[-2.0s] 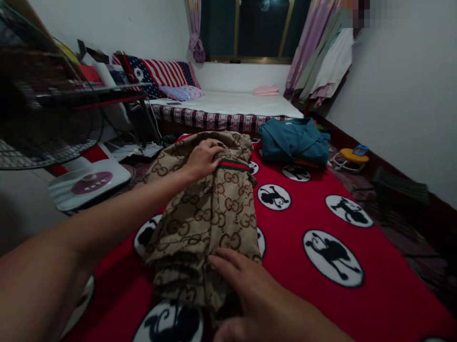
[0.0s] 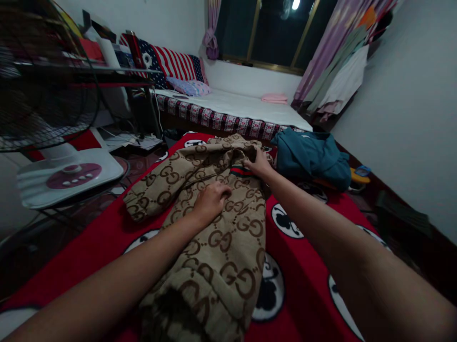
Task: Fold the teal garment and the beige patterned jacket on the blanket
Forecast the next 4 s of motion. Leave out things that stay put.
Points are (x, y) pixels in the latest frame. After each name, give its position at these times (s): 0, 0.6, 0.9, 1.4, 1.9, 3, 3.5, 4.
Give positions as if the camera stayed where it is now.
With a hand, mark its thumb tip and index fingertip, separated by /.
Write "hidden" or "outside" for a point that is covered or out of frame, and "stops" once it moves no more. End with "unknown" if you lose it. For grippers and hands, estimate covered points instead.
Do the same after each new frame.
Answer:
beige patterned jacket: (218, 217) (218, 221) (223, 219) (225, 204) (221, 200) (223, 199) (224, 202) (220, 214)
left hand: (225, 196)/(232, 194) (233, 302)/(244, 295) (227, 315)/(240, 312) (245, 187)/(250, 187) (243, 190)/(245, 192) (244, 190)/(246, 191) (240, 183)/(244, 184) (221, 168)/(226, 155)
right hand: (243, 163)/(252, 148) (287, 333)/(280, 333) (269, 215)/(257, 196) (249, 206)/(240, 201) (261, 166)/(261, 160) (256, 148)/(255, 144) (248, 170)/(252, 157) (231, 198)/(237, 183)

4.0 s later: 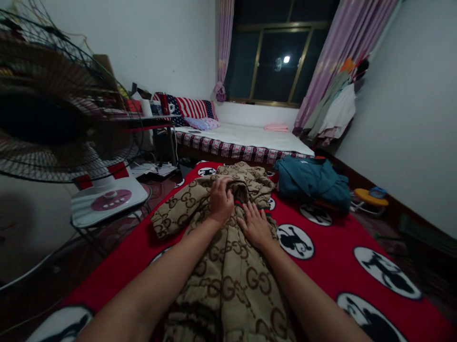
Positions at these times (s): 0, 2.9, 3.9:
beige patterned jacket: (228, 233) (224, 223) (227, 220)
left hand: (228, 191)/(233, 181) (197, 180)/(193, 184) (224, 211)/(232, 213)

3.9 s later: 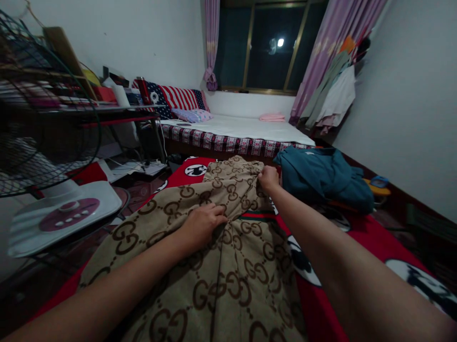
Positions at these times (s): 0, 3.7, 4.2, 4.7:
beige patterned jacket: (221, 233) (231, 227) stops
left hand: (216, 223)/(226, 225) (252, 232)/(256, 229) (261, 235)/(252, 206) (233, 216)/(230, 195)
right hand: (262, 175)/(261, 174) (251, 169)/(252, 171) (257, 174)/(257, 172) (240, 198)/(239, 188)

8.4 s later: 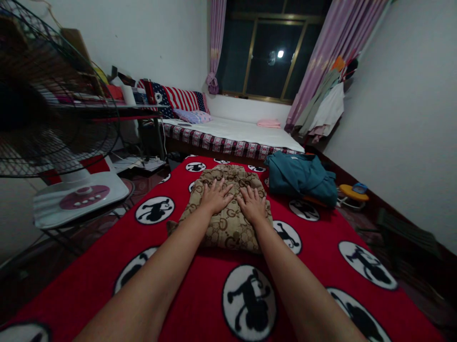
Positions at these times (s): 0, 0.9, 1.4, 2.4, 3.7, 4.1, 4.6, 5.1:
beige patterned jacket: (230, 207) (229, 207) (227, 207) (242, 221) (279, 132) (271, 236) (268, 235) (255, 246)
left hand: (233, 196)/(232, 185) (221, 186)/(214, 173) (211, 185)/(191, 178) (242, 215)/(242, 216) (193, 153)/(199, 142) (238, 267)/(240, 262) (212, 255)/(227, 246) outside/(349, 318)
right hand: (238, 197)/(241, 188) (241, 196)/(245, 187) (244, 196)/(246, 188) (257, 175)/(263, 175) (311, 134)/(321, 116) (311, 246)/(315, 249) (313, 241)/(310, 227) (303, 182)/(306, 175)

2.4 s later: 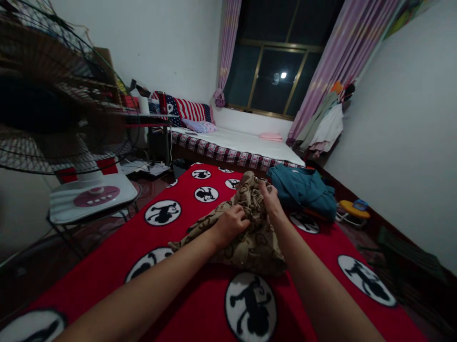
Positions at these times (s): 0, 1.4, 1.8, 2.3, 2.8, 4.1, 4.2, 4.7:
beige patterned jacket: (244, 228) (282, 149) (272, 243) (270, 242) (261, 245) (243, 243) stops
left hand: (245, 222)/(244, 223) (207, 162)/(212, 153) (240, 271)/(242, 267) (217, 258)/(230, 250) outside/(339, 309) (250, 214)/(249, 200) (250, 214)/(248, 200) unknown
right hand: (260, 185)/(265, 185) (310, 152)/(318, 137) (310, 256)/(314, 259) (311, 250)/(309, 237) (303, 194)/(306, 188) (253, 212)/(258, 202) stops

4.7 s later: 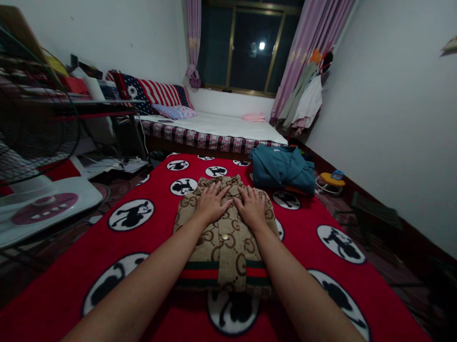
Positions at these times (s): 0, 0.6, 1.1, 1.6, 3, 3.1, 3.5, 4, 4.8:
right hand: (235, 199)/(239, 188) (235, 199)/(239, 188) (239, 191)/(232, 176) (244, 196)/(236, 195) (235, 196)/(227, 184) (238, 194)/(232, 183) (235, 197)/(236, 185) (246, 217)/(240, 207) (259, 209)/(263, 196)

